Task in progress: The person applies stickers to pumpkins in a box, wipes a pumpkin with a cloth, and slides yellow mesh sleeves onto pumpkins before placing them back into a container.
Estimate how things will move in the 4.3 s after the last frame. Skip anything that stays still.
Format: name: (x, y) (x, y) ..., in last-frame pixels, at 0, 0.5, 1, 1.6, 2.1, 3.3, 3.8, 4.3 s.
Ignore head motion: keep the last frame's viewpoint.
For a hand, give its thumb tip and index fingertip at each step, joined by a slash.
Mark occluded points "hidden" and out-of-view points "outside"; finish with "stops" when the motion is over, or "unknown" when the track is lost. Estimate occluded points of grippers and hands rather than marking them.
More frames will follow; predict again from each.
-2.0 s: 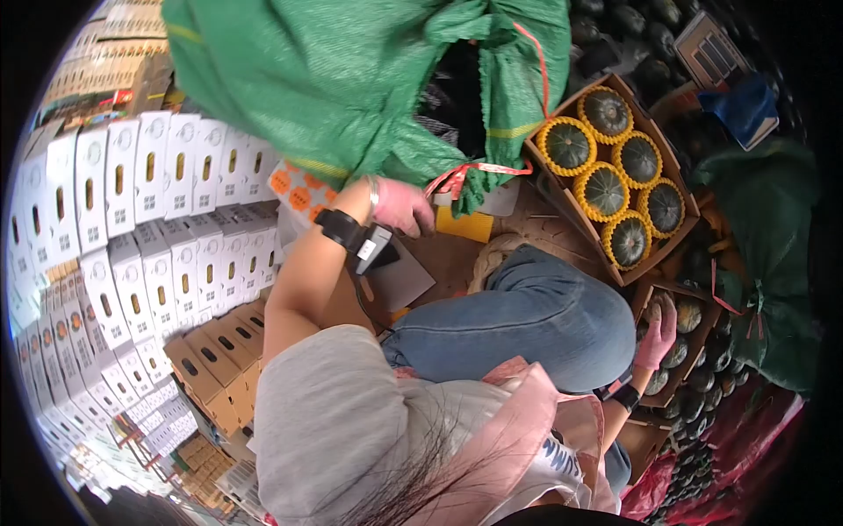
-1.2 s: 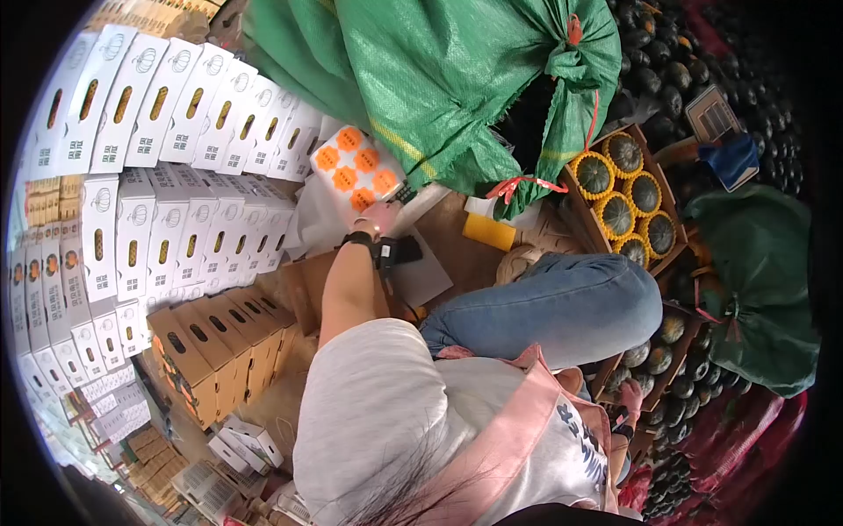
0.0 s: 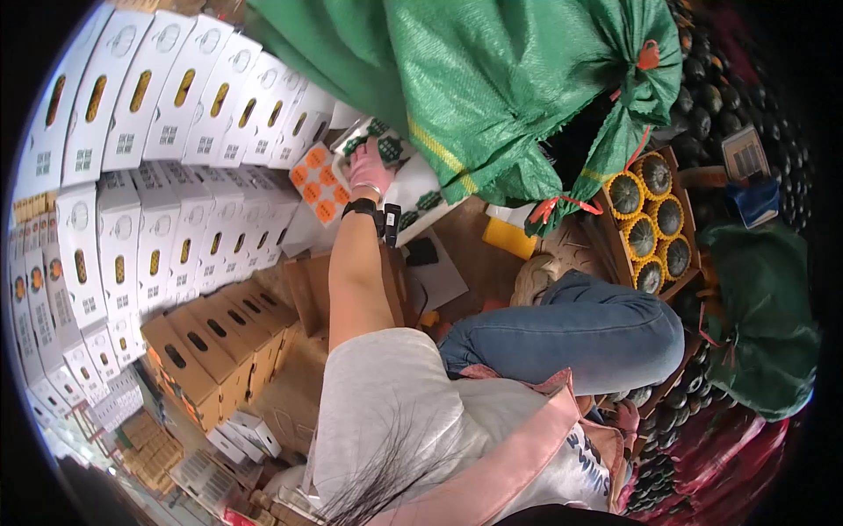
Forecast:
white sheet of green stickers: (369, 145) (369, 141) (353, 141) (733, 274) (667, 256) (642, 239) stops
green sticker: hidden hidden hidden hidden (668, 232) (669, 217) stops
left hand: (394, 162)/(371, 137) (380, 150)/(378, 138) (308, 149)/(294, 137) (737, 216)/(733, 212) (680, 213)/(673, 209) (645, 196)/(642, 198) (644, 199)/(641, 201) (634, 214)/(631, 208)
right hand: (618, 401)/(621, 395) (624, 398)/(626, 392) (631, 395)/(639, 387) (732, 317)/(762, 306) (676, 236)/(676, 230) (673, 219)/(686, 214) (682, 225)/(682, 215) (654, 259)/(657, 247)

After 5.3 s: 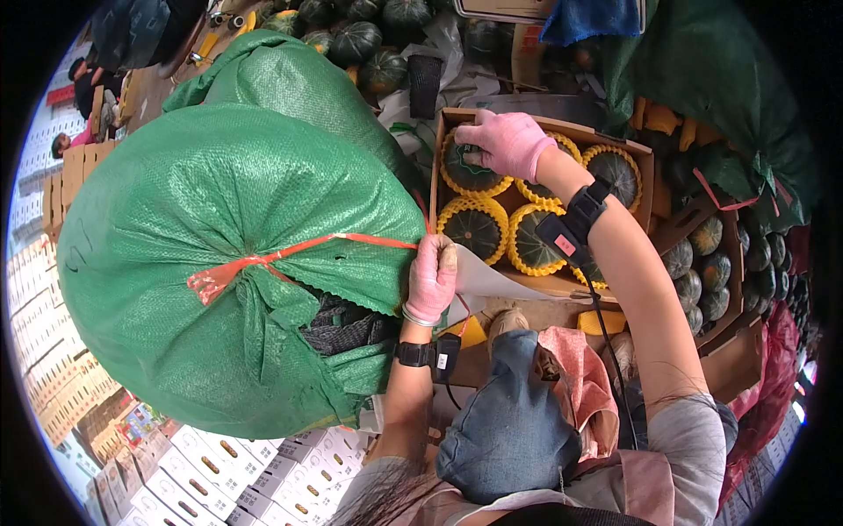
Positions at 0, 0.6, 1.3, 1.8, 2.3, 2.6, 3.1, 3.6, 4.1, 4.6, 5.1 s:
white sheet of green stickers: (487, 279) (514, 269) (513, 295) (497, 310) (509, 319) (507, 314) (511, 310) (517, 262) (536, 258) (537, 293) (505, 317)
green sticker: hidden (557, 265) (566, 311) (515, 269) (469, 233) (465, 236) (462, 228) (464, 230) stops
green sticker: hidden hidden hidden hidden hidden hidden hidden hidden (589, 276) (593, 298) (575, 270)
green sticker: hidden hidden hidden hidden hidden hidden hidden (511, 288) (533, 277) (540, 293) (498, 306)
green sticker: hidden hidden hidden hidden hidden hidden hidden hidden (478, 275) (479, 286) (451, 290)
left hand: (454, 245)/(448, 242) (436, 232)/(435, 232) (462, 254)/(458, 243) (434, 271)/(427, 261) (462, 280)/(437, 244) (475, 282)/(454, 242) (477, 281)/(460, 249) (421, 227)/(407, 205) (481, 287)/(472, 253) (476, 282)/(466, 273) (448, 284)/(444, 280)
right hand: (478, 148)/(465, 136) (598, 287)/(576, 209) (564, 319)/(549, 303) (572, 345)/(549, 345) (490, 219)/(470, 197) (480, 228)/(461, 202) (461, 240)/(457, 213) (566, 304)/(583, 245) (589, 294)/(588, 249) (596, 295)/(597, 278) (590, 258)/(593, 226)

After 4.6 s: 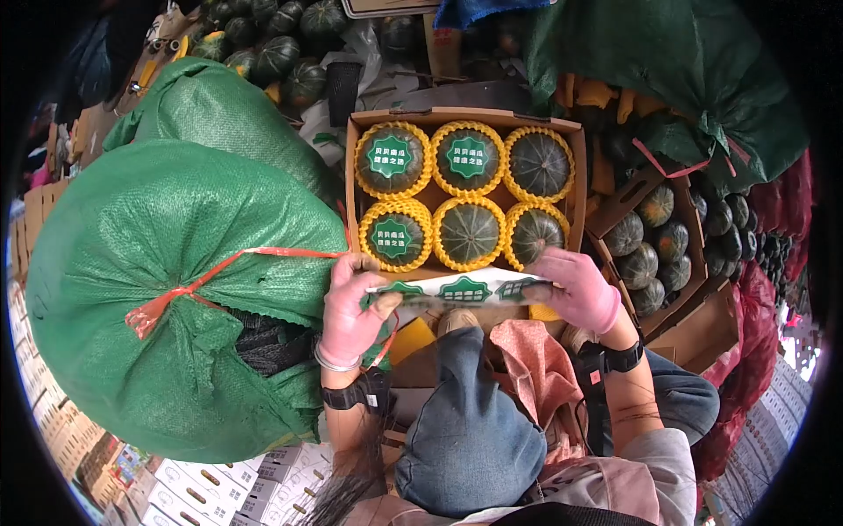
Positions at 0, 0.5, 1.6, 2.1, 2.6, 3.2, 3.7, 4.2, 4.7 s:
white sheet of green stickers: (461, 291) (439, 318) (436, 313) (457, 313) (507, 331) (503, 296) (469, 303) (473, 324) (531, 276)
green sticker: (523, 289) (503, 262) (469, 235) stops
green sticker: (465, 291) (431, 307) (462, 309) (511, 231) (547, 166) (532, 160) (544, 163) stops
green sticker: (398, 291) (380, 296) (410, 306) (426, 299) (444, 291) (464, 281) (452, 294) (458, 297) (498, 275)
left hand: (397, 286)/(385, 279) (375, 291)/(371, 287) (401, 298)/(396, 292) (416, 287)/(423, 285) (504, 286)/(501, 275) (453, 273)/(449, 278) (438, 268)/(450, 277) (425, 270)/(456, 278) (435, 280)/(446, 281)
right hand: (528, 285)/(525, 267) (517, 247)/(516, 212) (479, 320)/(475, 296) (501, 320)/(493, 304) (575, 151)/(574, 127) (528, 159)/(528, 129) (482, 300)/(469, 280) (491, 287)/(478, 277) (464, 314)/(457, 302)

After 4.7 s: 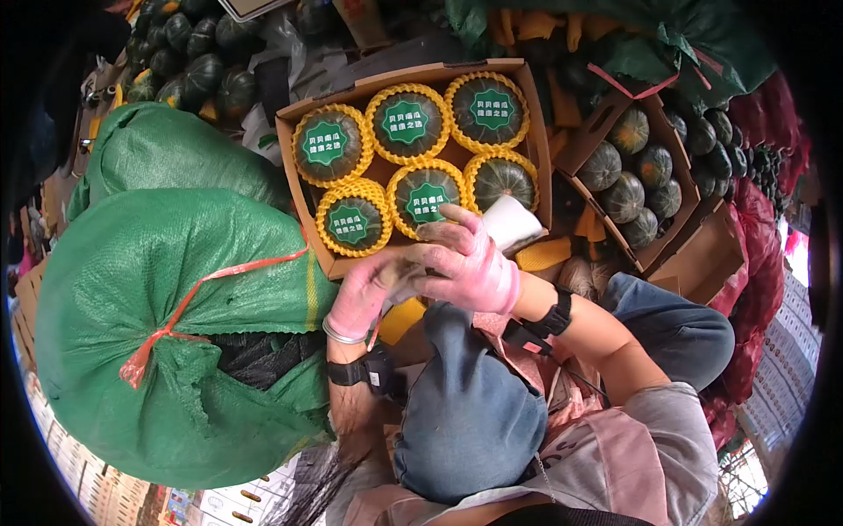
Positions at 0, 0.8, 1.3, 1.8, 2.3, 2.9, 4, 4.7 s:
white sheet of green stickers: (498, 234) (426, 284) (427, 274) (431, 275) (433, 279) (566, 253) (644, 200) (644, 198)
green sticker: (461, 240) (512, 199) (506, 188) stops
left hand: (396, 259)/(410, 257) (379, 291)/(384, 282) (382, 285)/(382, 278) (397, 278)/(394, 276) (397, 278)/(398, 266) (389, 437)/(378, 413) (344, 441)/(314, 424) (333, 439)/(306, 424)
right hand: (432, 289)/(420, 279) (511, 192)/(536, 159) (500, 201)/(509, 174) (423, 206)/(429, 204) (452, 279)/(418, 226) (594, 249)/(594, 219) (656, 205)/(679, 200) (633, 201)/(629, 187)

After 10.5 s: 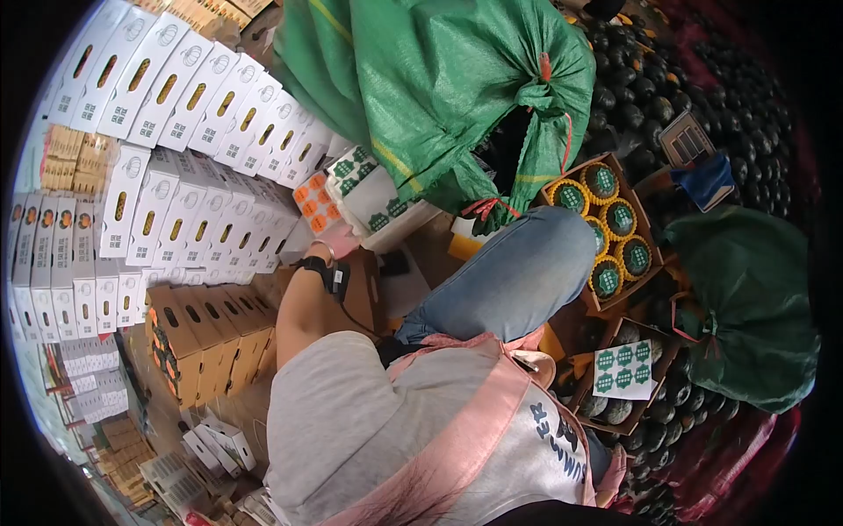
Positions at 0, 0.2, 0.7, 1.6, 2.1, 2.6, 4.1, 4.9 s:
white pumpkin-print box lid: hidden hidden outside outside (482, 507) (506, 501) (757, 323) (659, 226)
left hand: (361, 235)/(353, 225) (373, 236)/(366, 226) (503, 222)/(506, 219) (485, 195)/(486, 189) (443, 198)/(445, 190) (421, 198)/(420, 195) (678, 207)/(689, 177) (623, 148)/(616, 147)
right hand: (617, 447)/(617, 441) (615, 448)/(615, 441) outside (464, 468)/(476, 489) (431, 466)/(436, 460) (426, 461)/(428, 459) (742, 403)/(747, 383) (636, 306)/(628, 299)

